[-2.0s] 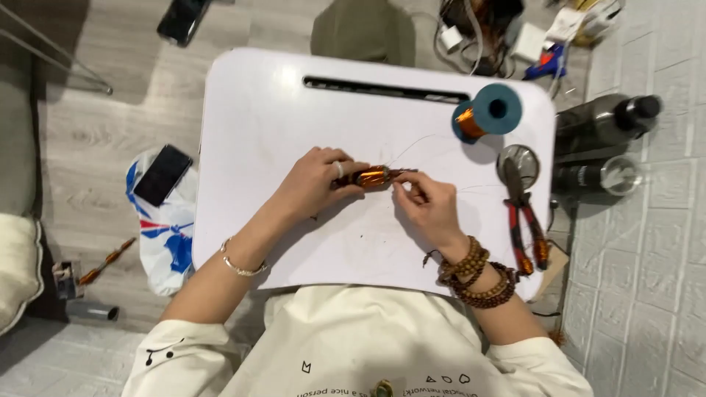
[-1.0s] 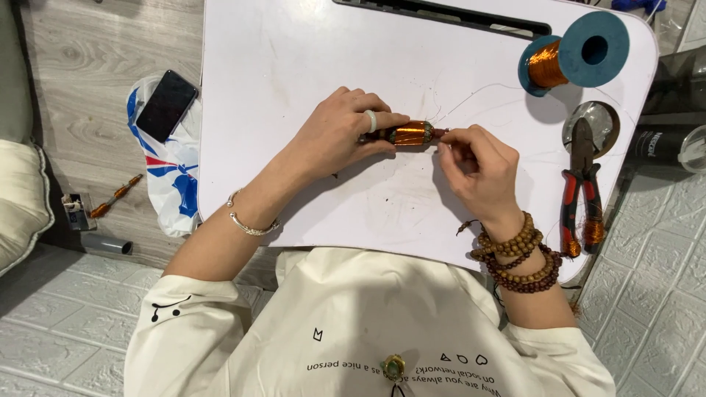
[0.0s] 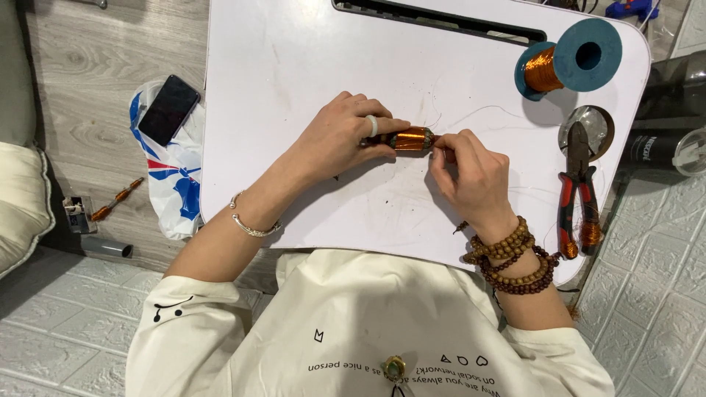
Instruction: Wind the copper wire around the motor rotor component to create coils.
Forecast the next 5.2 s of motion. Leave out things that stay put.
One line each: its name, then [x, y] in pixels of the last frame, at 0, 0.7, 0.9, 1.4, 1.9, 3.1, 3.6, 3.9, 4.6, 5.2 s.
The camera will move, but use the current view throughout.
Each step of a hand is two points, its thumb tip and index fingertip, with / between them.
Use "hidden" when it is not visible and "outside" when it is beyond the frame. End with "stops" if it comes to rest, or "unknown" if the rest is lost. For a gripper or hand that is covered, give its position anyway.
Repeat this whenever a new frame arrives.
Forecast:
copper-wound motor rotor: [410, 139] [409, 140] [409, 140] [409, 141] [412, 132] [417, 134] [417, 135] [418, 138] [426, 129] [426, 129]
thin copper wire strand: [435, 144] [432, 144] [434, 145] [431, 145] [436, 138] [439, 138] [437, 138] [437, 139] [475, 147] [478, 140]
left hand: [397, 156]/[404, 126] [396, 156]/[403, 126] [395, 155]/[402, 125] [395, 155]/[402, 125] [397, 147]/[402, 114] [397, 145]/[397, 114] [388, 130]/[394, 123] [383, 123]/[385, 121] [250, 105]/[253, 101] [260, 117]/[263, 116]
right hand: [436, 146]/[438, 145] [433, 147]/[437, 141] [436, 148]/[437, 145] [430, 147]/[429, 145] [432, 144]/[438, 136] [438, 141]/[440, 141] [435, 142]/[437, 139] [440, 141]/[441, 139] [525, 155]/[527, 155] [595, 153]/[604, 147]

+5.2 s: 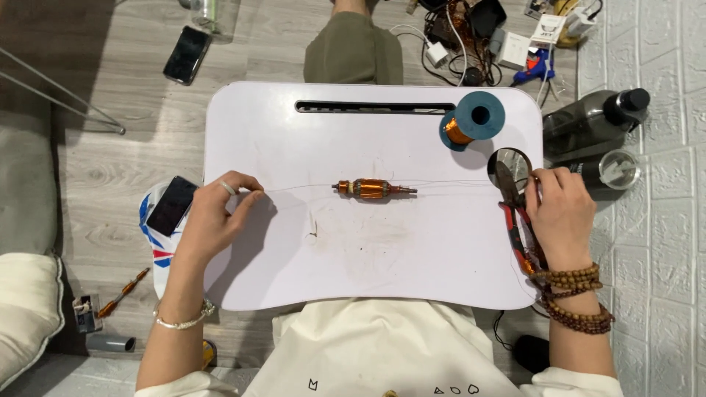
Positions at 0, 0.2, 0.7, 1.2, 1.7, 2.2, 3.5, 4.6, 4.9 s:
copper-wound motor rotor: [371, 190] [371, 190] [371, 190] [371, 190] [371, 190] [371, 190] [376, 170] [385, 180] [385, 181]
thin copper wire strand: [432, 184] [436, 178] [439, 172] [438, 163] [445, 164] [444, 180] [436, 167] [332, 156] [311, 143]
left hand: [258, 193]/[260, 192] [265, 195]/[268, 194] [241, 197]/[243, 194] [209, 193]/[210, 193] [179, 208]/[178, 207] [360, 193]/[348, 175] [334, 179]/[333, 185] [309, 141]/[310, 156] [279, 137]/[282, 148]
right hand: [532, 181]/[538, 175] [531, 170]/[531, 170] [524, 150]/[523, 144] [513, 165]/[518, 145] [498, 147]/[508, 131] [482, 156]/[494, 139] [474, 153]/[482, 129] [412, 213]/[408, 188] [420, 202]/[412, 189]

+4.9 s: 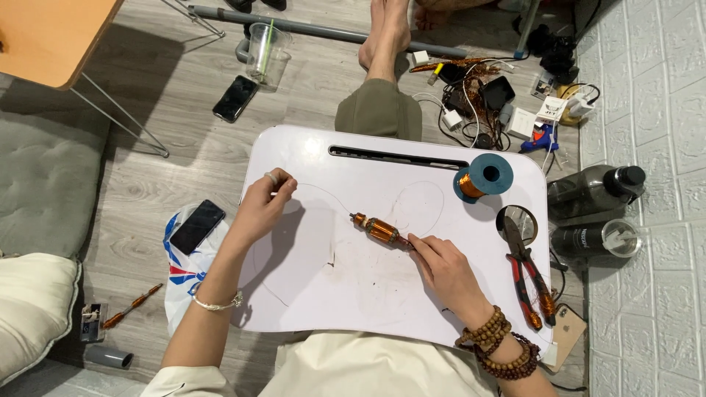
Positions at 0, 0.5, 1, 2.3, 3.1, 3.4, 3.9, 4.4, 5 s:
copper-wound motor rotor: [382, 230] [382, 230] [391, 238] [398, 242] [402, 235] [403, 228] [406, 224] [397, 214] [394, 219]
thin copper wire strand: [320, 190] [304, 193] [268, 205] [351, 243] [393, 265] [410, 258] [414, 257] [414, 240] [402, 239]
left hand: [292, 181]/[294, 191] [270, 188]/[272, 195] [187, 178]/[191, 183] [340, 246]/[342, 245] [401, 275]/[391, 268] [413, 239]/[398, 225] [409, 236]/[418, 208] [396, 233]/[396, 185] [394, 233]/[395, 190]
right hand: [414, 253]/[407, 241] [407, 250]/[404, 234] [421, 248]/[419, 235] [398, 253]/[401, 232] [396, 274]/[388, 270] [414, 258]/[402, 256] [425, 252]/[414, 259] [423, 241]/[410, 241] [398, 241]/[388, 246]

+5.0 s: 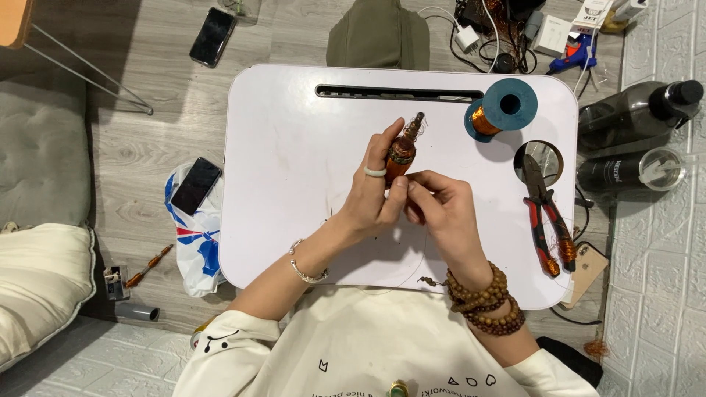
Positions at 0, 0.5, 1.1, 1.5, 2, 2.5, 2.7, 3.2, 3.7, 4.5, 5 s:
copper-wound motor rotor: [399, 159] [394, 163] [379, 140] [396, 184] [389, 191] [376, 190] [390, 185] [387, 189] [389, 191] [388, 174] [384, 165]
thin copper wire strand: [410, 182] [409, 188] [425, 183] [465, 172] [504, 171] [448, 158] [451, 149] [410, 179] [408, 182] [429, 203] [486, 183]
left hand: [401, 175]/[400, 123] [406, 173]/[402, 141] [371, 136]/[388, 113] [409, 200]/[421, 166] [399, 205]/[419, 182] [385, 200]/[399, 183] [399, 199]/[411, 182] [399, 195]/[404, 171] [401, 205]/[397, 186] [392, 185]/[395, 161] [387, 174]/[392, 153]
right hand: [406, 184]/[395, 190] [395, 186]/[392, 204] [443, 187]/[440, 186] [513, 155]/[504, 156] [629, 139]/[624, 147] [572, 168]/[621, 117] [412, 220]/[413, 182] [413, 195]/[411, 182] [416, 193]/[417, 190] [435, 201]/[438, 201] [550, 202]/[556, 197]

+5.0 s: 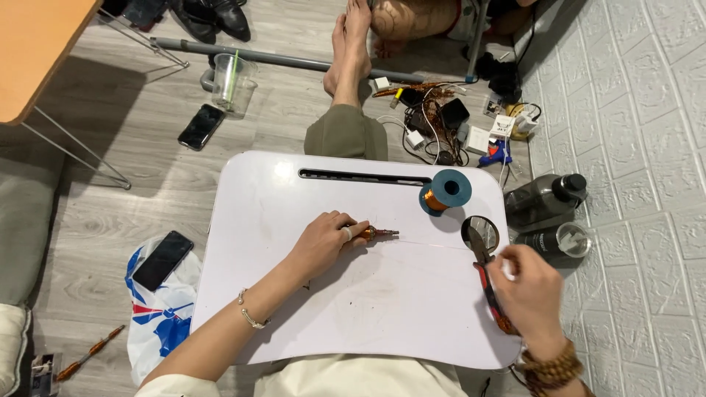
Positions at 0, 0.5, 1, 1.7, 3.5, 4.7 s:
copper-wound motor rotor: [361, 233] [362, 235] [361, 234] [357, 230] [339, 221] [339, 221]
thin copper wire strand: [443, 247] [448, 251] [446, 255] hidden [435, 239] [411, 224]
left hand: [364, 240]/[367, 223] [363, 242]/[367, 225] [364, 241]/[368, 225] [361, 235]/[364, 220] [355, 224]/[361, 228] [295, 187]/[299, 194]
right hand: [493, 261]/[497, 257] [587, 280]/[588, 280] [634, 303]/[638, 304] unknown

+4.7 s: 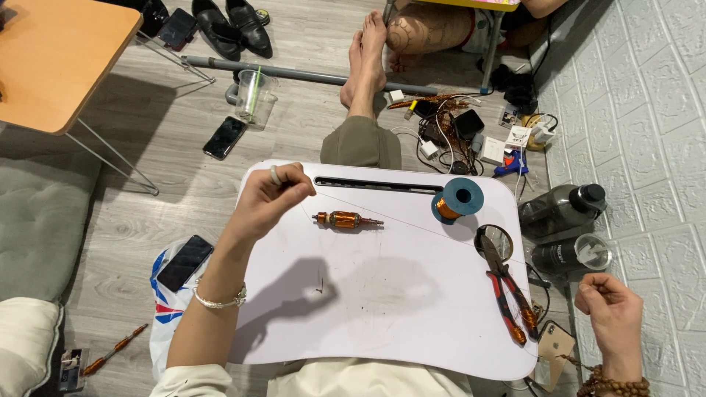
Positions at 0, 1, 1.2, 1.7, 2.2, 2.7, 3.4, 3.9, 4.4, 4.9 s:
thin copper wire strand: [419, 227] [376, 239] [385, 239] [395, 247] [403, 273] [403, 250] [414, 273] [416, 270] [422, 255] [425, 257]
left hand: [306, 187]/[310, 194] [365, 235]/[369, 233] [360, 232]/[363, 230] [333, 213]/[332, 219] [387, 267]/[387, 227] [354, 248]/[353, 245] [366, 334]/[393, 264] [403, 278]/[390, 282] [411, 245]/[414, 246] [449, 315]/[421, 276]
right hand: [584, 286]/[580, 288] [392, 247]/[384, 246] [408, 246]/[402, 246] [428, 262]/[426, 263] [407, 266]/[408, 268] [431, 260]/[430, 256] [423, 264]/[425, 263] [422, 263]/[424, 261] [426, 263]/[428, 262] [432, 254]/[434, 256]

